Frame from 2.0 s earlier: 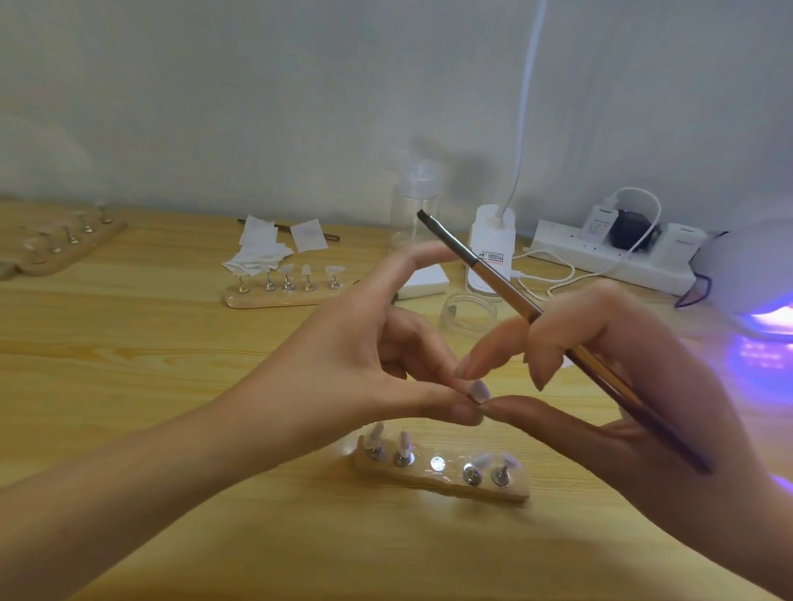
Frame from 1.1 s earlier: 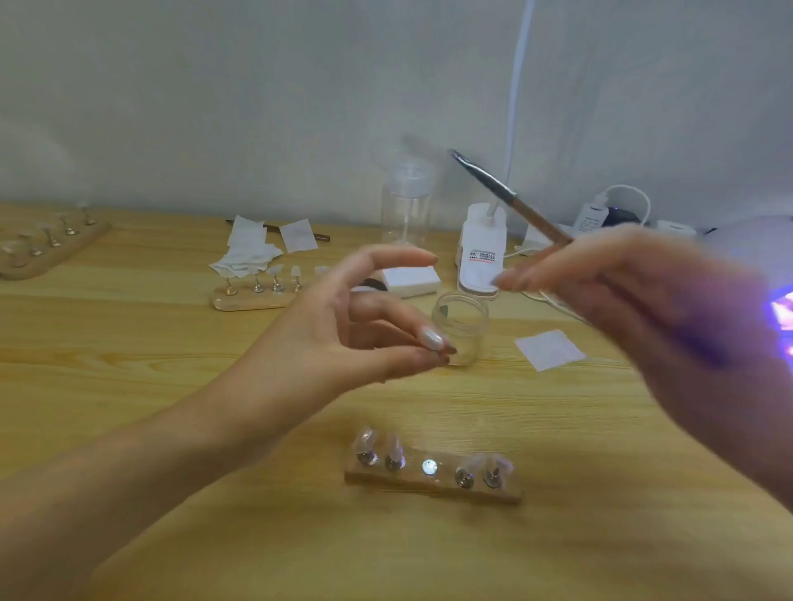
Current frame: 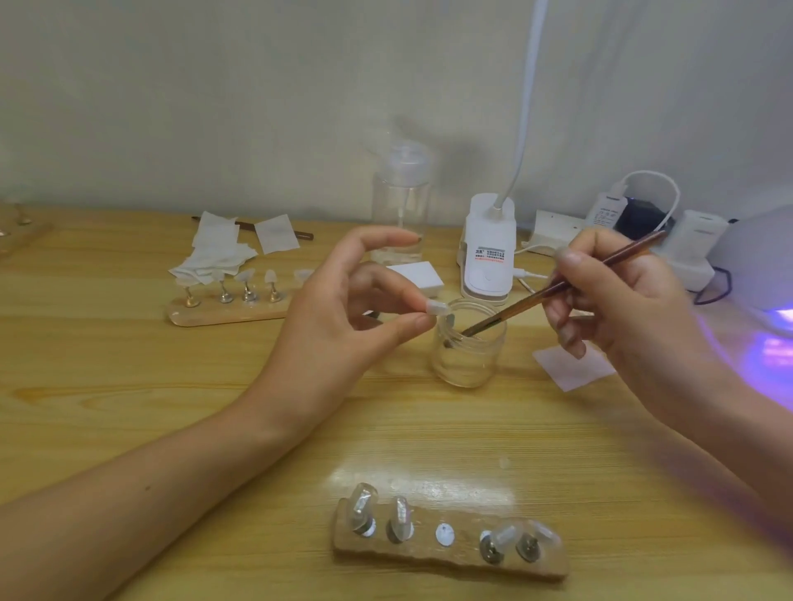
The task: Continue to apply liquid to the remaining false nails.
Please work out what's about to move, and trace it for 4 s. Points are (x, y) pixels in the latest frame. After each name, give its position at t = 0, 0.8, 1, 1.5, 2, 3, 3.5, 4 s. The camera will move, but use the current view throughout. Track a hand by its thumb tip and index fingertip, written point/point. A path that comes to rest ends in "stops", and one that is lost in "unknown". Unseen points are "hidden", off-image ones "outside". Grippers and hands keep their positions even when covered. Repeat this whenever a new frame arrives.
false nail on metal stand: (436, 309) (442, 322) stops
left hand: (440, 315)/(422, 238) (442, 331)/(428, 251) (440, 331)/(429, 254) (442, 329)/(433, 252) (442, 328)/(434, 254) (454, 338)/(430, 247) stops
right hand: (566, 251)/(569, 286) (580, 258)/(587, 292) (587, 254)/(594, 290) (582, 253)/(589, 288) (587, 245)/(592, 288) (586, 247)/(593, 288) (592, 251)/(599, 287) (582, 246)/(592, 289)

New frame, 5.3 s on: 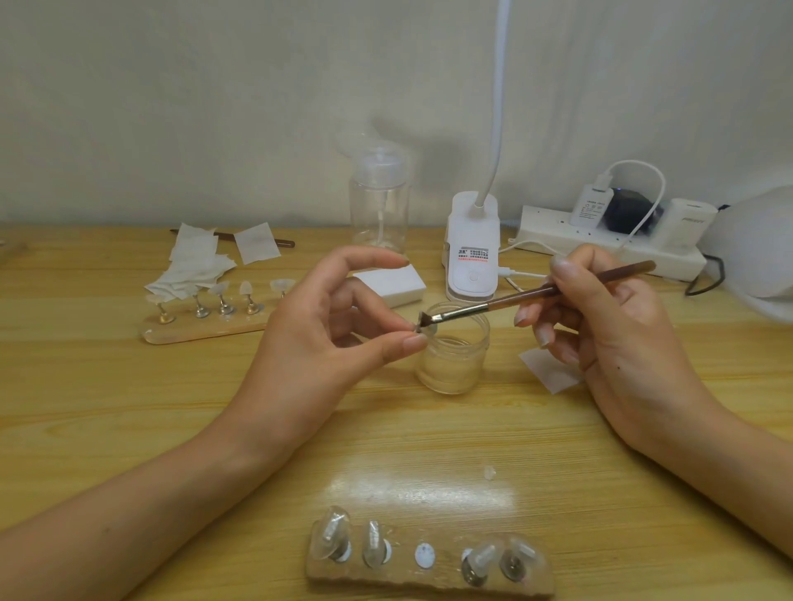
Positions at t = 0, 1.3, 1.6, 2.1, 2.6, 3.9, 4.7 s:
brown-handled nail brush: (538, 292) (548, 293) (546, 295) (549, 294) (622, 258) (602, 269) (599, 268)
false nail on metal stand: (424, 327) (426, 327) (425, 326) (426, 326) (428, 328) (427, 504) (427, 504)
false nail on metal stand: (478, 561) (478, 561) (478, 561) (478, 561) (478, 561) (478, 561) (480, 515)
wooden magnetic nail holder base: (429, 565) (429, 565) (429, 565) (429, 565) (429, 565) (429, 565) (443, 530)
left hand: (429, 339)/(411, 257) (426, 332)/(414, 262) (423, 331)/(412, 262) (424, 331)/(413, 262) (422, 334)/(412, 265) (453, 598)/(453, 364) (517, 522)/(573, 395)
right hand: (564, 251)/(570, 288) (569, 251)/(573, 286) (563, 249)/(576, 290) (568, 256)/(575, 289) (628, 212)/(652, 245) (614, 243)/(607, 252) (617, 241)/(600, 256)

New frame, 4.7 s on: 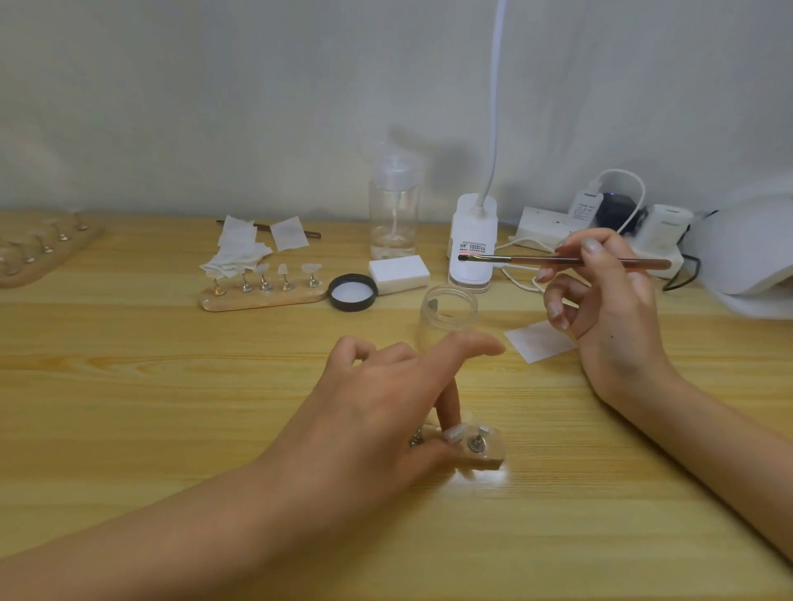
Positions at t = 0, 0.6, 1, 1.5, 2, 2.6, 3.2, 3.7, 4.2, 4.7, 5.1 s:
brown-handled nail brush: (565, 260) (562, 265) (563, 267) (525, 275) (499, 286) (515, 273) (517, 274) (521, 272) stops
false nail on metal stand: (454, 435) (457, 447) (438, 363) (417, 268) (421, 283) (426, 302) stops
wooden magnetic nail holder base: (428, 449) (466, 453) (471, 454) (419, 445) stops
left hand: (479, 438)/(517, 343) (461, 442)/(516, 366) (436, 440)/(526, 365) (429, 278)/(411, 192) (418, 286)/(400, 221) (420, 302)/(407, 235) (418, 299)/(414, 234) (418, 300)/(416, 238) (420, 300)/(420, 239) (420, 301)/(419, 240) (427, 302)/(417, 239)
right hand: (581, 239)/(565, 250) (583, 242)/(571, 258) (583, 244)/(571, 258) (522, 246)/(527, 273) (498, 254)/(505, 282) (535, 240)/(535, 271) (539, 242)/(540, 271) (540, 242)/(542, 271) (540, 240)/(545, 269) (536, 242)/(542, 270) (547, 243)/(550, 270)

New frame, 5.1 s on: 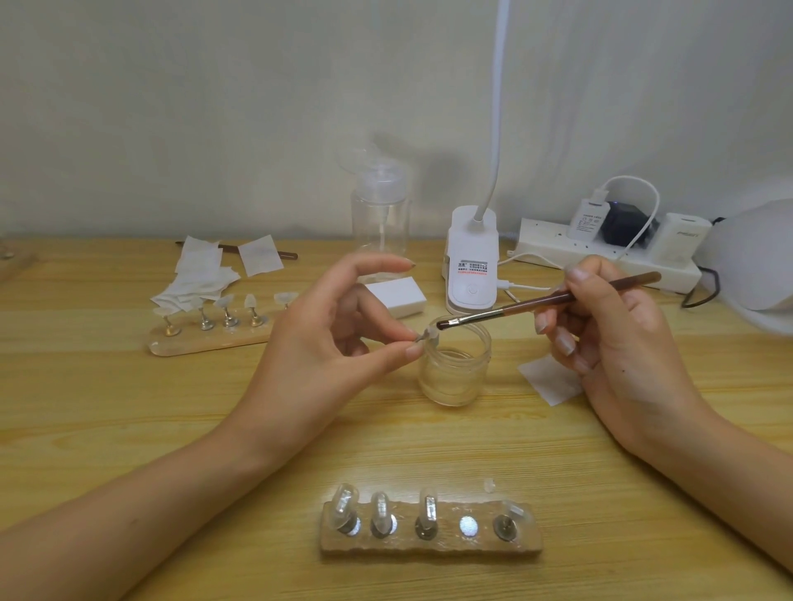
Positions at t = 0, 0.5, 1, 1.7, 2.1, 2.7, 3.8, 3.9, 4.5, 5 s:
left hand: (430, 341)/(414, 261) (431, 351)/(417, 268) (435, 351)/(417, 271) (423, 340)/(420, 267) (422, 338)/(424, 263) (424, 338)/(427, 268) stops

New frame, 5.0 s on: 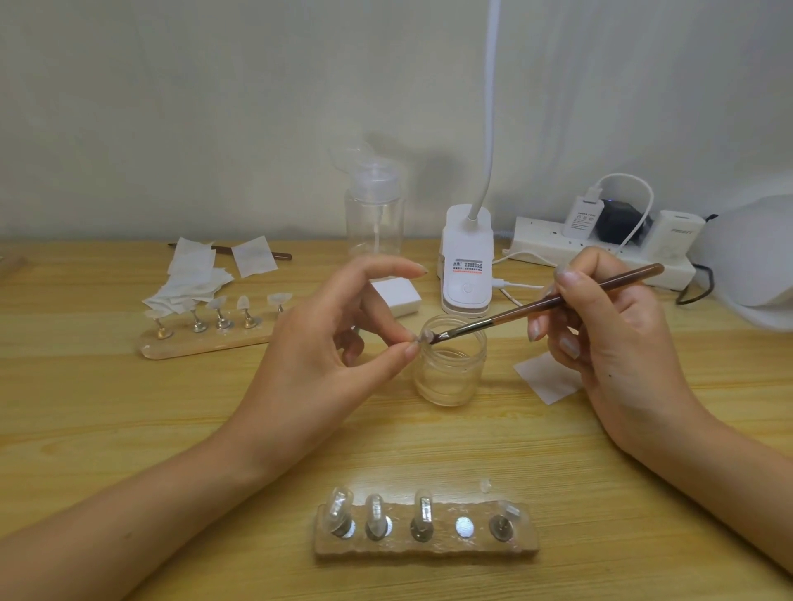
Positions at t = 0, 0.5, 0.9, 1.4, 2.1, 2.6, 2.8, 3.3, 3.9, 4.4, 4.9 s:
brown-handled nail brush: (546, 304) (602, 285) (618, 286) (668, 276) (701, 250) (694, 253) (696, 247) (688, 250) (591, 282) (524, 313) (547, 301)
false nail on metal stand: (424, 338) (425, 340) (426, 338) (420, 328) (499, 526) (475, 516) stops
false nail on metal stand: (503, 523) (503, 523) (503, 523) (503, 523) (503, 523) (503, 523) (503, 523) (521, 537) (465, 338) (392, 299) (398, 307)
wooden magnetic nail holder base: (425, 533) (425, 533) (425, 533) (425, 533) (425, 533) (425, 533) (425, 533) (518, 550) (431, 522) stops
left hand: (420, 342)/(425, 266) (417, 341)/(425, 270) (421, 338)/(426, 263) (413, 330)/(410, 262) (504, 537)/(593, 336) (498, 520)/(561, 354) (528, 530)/(592, 368) (486, 528)/(583, 413) (463, 335)/(491, 187) (396, 307)/(364, 224) (404, 313)/(383, 239)
right hand: (563, 264)/(568, 300) (612, 245)/(630, 277) (615, 257)/(594, 257) (632, 258)/(625, 270) (668, 220)/(641, 250) (667, 217)/(636, 256) (663, 216)/(640, 253) (658, 214)/(632, 251) (592, 239)/(574, 279) (514, 288)/(523, 312) (556, 270)/(561, 301)

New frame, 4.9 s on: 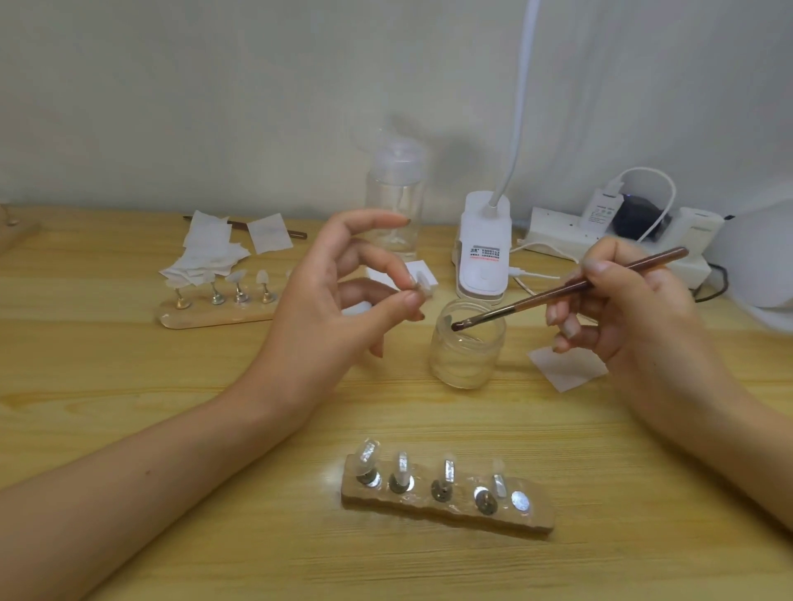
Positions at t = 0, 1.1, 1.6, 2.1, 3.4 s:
false nail on metal stand: (423, 288) (423, 304) (444, 321) stops
left hand: (428, 294)/(409, 219) (432, 318)/(426, 253) (438, 327)/(436, 254) (443, 326)/(446, 256) (440, 328)/(458, 250)
right hand: (580, 259)/(583, 290) (591, 268)/(600, 290) (595, 262)/(604, 291) (586, 265)/(596, 294) (586, 266)/(594, 293)

